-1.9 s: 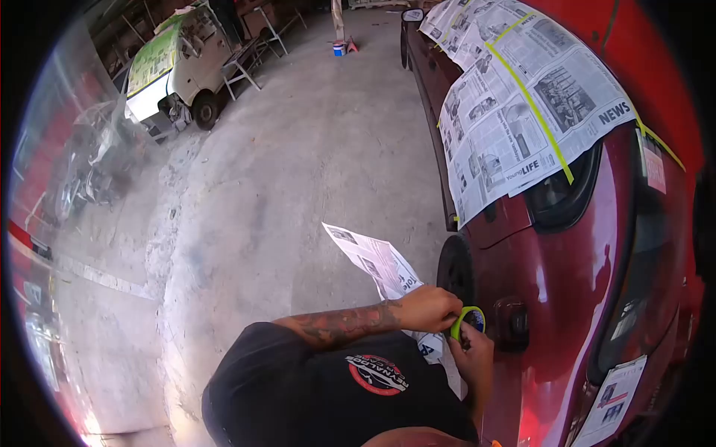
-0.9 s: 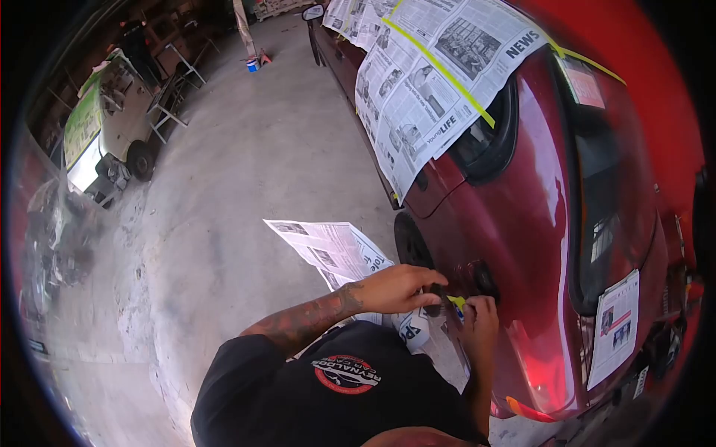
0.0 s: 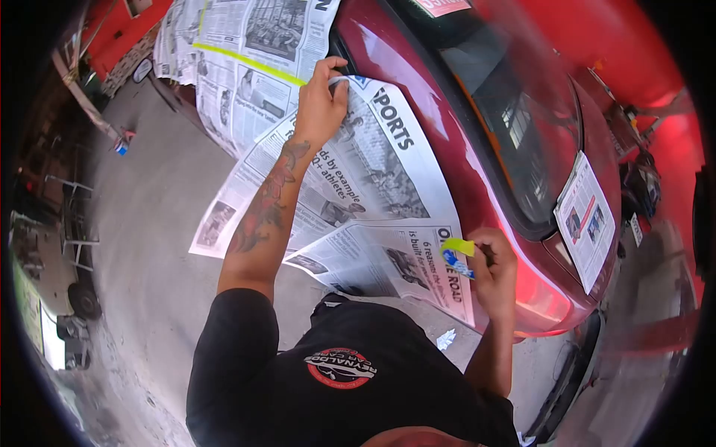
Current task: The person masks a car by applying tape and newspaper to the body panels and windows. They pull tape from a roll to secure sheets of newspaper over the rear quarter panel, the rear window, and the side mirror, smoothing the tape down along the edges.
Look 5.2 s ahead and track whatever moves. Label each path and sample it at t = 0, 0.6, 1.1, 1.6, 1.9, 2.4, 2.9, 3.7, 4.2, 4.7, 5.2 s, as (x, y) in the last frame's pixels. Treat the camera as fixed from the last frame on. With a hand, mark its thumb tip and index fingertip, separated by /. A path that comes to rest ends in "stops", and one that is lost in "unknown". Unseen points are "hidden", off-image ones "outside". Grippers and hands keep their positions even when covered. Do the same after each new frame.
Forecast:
roll of yellow-green masking tape: (455, 259) (412, 199) (398, 93) (399, 78) (384, 76) hidden hidden hidden (473, 321) (471, 346) hidden
Sports / On the Road newspaper sheet: (352, 212) (357, 198) (363, 196) (365, 191) (364, 194) (365, 196) (368, 198) (370, 206) (358, 197) (351, 191) (350, 192)
left hand: (343, 84)/(340, 63) (388, 86)/(377, 43) (368, 72)/(370, 41) (364, 66)/(372, 27) (366, 66)/(374, 28) (367, 66)/(374, 26) (368, 66)/(376, 26) (402, 145)/(418, 104) (404, 138)/(419, 104) (446, 299)/(448, 301) (429, 285)/(434, 284)
right hand: (470, 249)/(471, 242) (420, 184)/(423, 185) (397, 54)/(402, 66) (387, 43)/(397, 52) (384, 70)/(395, 48) (431, 152)/(421, 115) (427, 145)/(424, 112) (423, 142)/(429, 114) (466, 336)/(471, 329) (466, 344)/(469, 342) (470, 347)/(472, 344)

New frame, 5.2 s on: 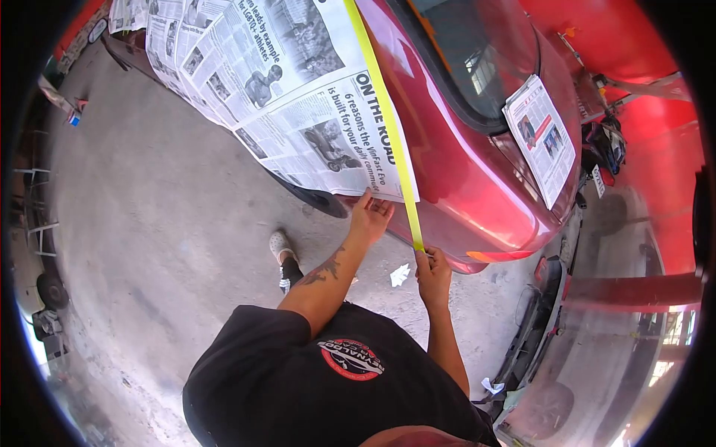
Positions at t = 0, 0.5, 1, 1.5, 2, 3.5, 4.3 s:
roll of yellow-green masking tape: hidden hidden hidden (421, 231) (422, 222) (242, 208) (78, 140)
Sports / On the Road newspaper sheet: (289, 106) (289, 104) (290, 105) (290, 103) (298, 105) (264, 289) (85, 181)
left hand: (368, 189)/(375, 190) (395, 208)/(396, 203) (397, 217)/(399, 214) (401, 218)/(404, 217) (405, 252)/(410, 253) (171, 300)/(173, 280) (81, 204)/(75, 179)
right hand: (418, 253)/(421, 252) (423, 247)/(421, 247) (423, 243)/(422, 242) (418, 234)/(421, 234) (418, 229)/(414, 231) (227, 228)/(229, 223) (78, 178)/(78, 165)

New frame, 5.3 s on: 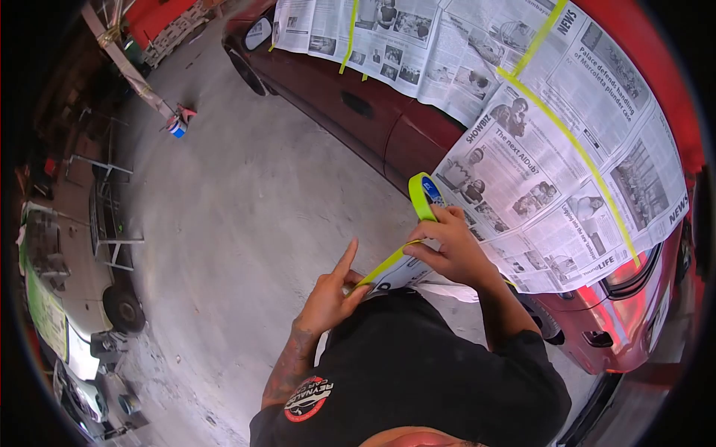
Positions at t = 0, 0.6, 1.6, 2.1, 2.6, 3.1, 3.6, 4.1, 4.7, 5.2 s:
roll of yellow-green masking tape: (426, 197) (493, 132) (541, 121) (538, 117) (541, 114) (542, 109) (543, 109) (544, 113) (498, 65) (533, 111)
Sports / On the Road newspaper sheet: (401, 277) (355, 212) (394, 104) (389, 95) (393, 89) (393, 81) (398, 98) (397, 85) stops
left hand: (369, 288)/(363, 248) (285, 217)/(287, 213) (328, 39)/(335, 33) (331, 21)/(335, 17) (331, 14)/(332, 14) (341, 16)/(343, 13) (344, 14)/(343, 5) (391, 52)/(388, 26) (412, 65)/(422, 42) (407, 64)/(410, 38)
right hand: (409, 253)/(414, 248) (454, 159)/(461, 158) (511, 108)/(520, 115) (506, 93)/(519, 108) (511, 90)/(521, 104) (514, 92)/(526, 103) (513, 91)/(525, 108) (514, 96)/(527, 112) (450, 50)/(477, 47) (493, 78)/(523, 94)

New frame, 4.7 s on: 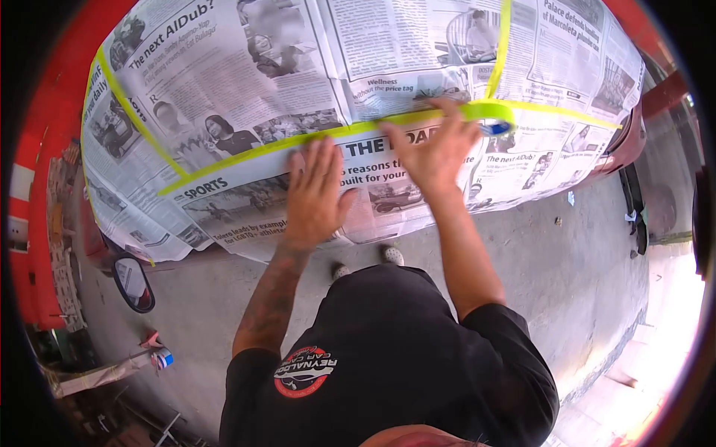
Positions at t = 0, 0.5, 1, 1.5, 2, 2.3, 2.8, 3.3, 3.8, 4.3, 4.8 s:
roll of yellow-green masking tape: (490, 118) (531, 129) (557, 134) (380, 232) (361, 273) (371, 276) (414, 270) (449, 246) (469, 249) (466, 242) (462, 239)
left hand: (352, 188)/(333, 145) (324, 174)/(294, 140) (218, 187)/(181, 183) (294, 228)/(278, 197) (344, 268)/(354, 248) (357, 271)/(365, 256) (396, 264)/(399, 261) (439, 209)/(433, 207) (504, 122)/(495, 110) (492, 116)/(484, 101) (476, 153)/(501, 134)
right hand: (385, 126)/(432, 99) (449, 107)/(500, 106) (501, 105)/(543, 111) (374, 263)/(379, 250) (335, 292)/(346, 285) (348, 298)/(358, 288) (399, 293)/(404, 283) (449, 267)/(450, 254) (469, 249)/(473, 246) (466, 242)/(469, 240) (462, 239)/(463, 238)

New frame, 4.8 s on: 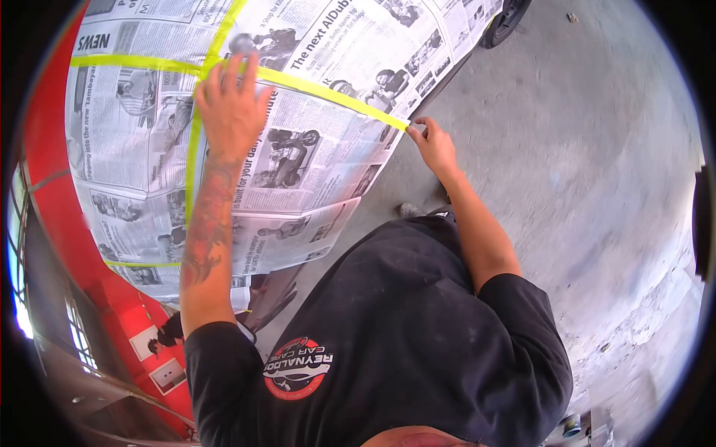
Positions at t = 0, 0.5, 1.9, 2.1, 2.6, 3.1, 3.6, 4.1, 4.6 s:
roll of yellow-green masking tape: (414, 129) (412, 126) (399, 119) (418, 131) (426, 133) (414, 123) (428, 138) (405, 138) (434, 160)
right hand: (409, 130)/(418, 125) (405, 127)/(416, 124) (392, 116)/(403, 119) (411, 141)/(416, 137) (421, 135)/(426, 139) (408, 124)/(415, 128) (431, 131)/(430, 141) (404, 124)/(404, 140) (426, 158)/(439, 160)

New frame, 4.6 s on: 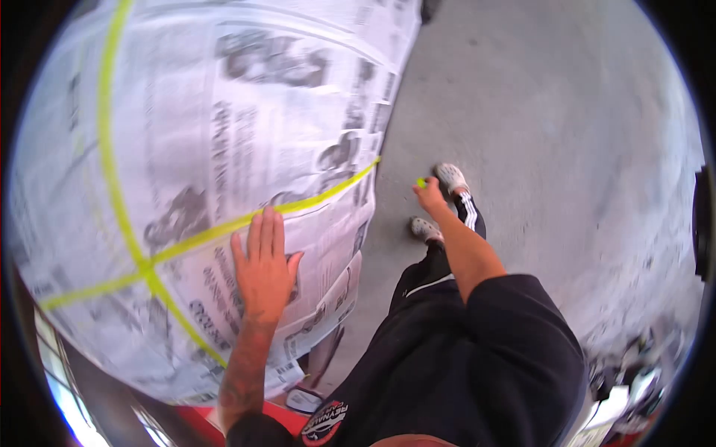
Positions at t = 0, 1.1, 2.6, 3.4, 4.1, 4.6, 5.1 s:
roll of yellow-green masking tape: (422, 183) (351, 291) (342, 394) (352, 374) (357, 307) (350, 291) (399, 314)
left hand: (298, 255)/(276, 215) (340, 317)/(321, 303) (340, 408)/(339, 410) (311, 388)/(306, 383) (330, 335)/(335, 320) (341, 319)/(346, 305) (340, 318)/(344, 303)
right hand: (412, 186)/(427, 179) (365, 315)/(360, 303) (345, 398)/(336, 391) (344, 373)/(345, 369) (350, 300)/(351, 298) (340, 292)/(343, 288) (347, 287)/(350, 289)

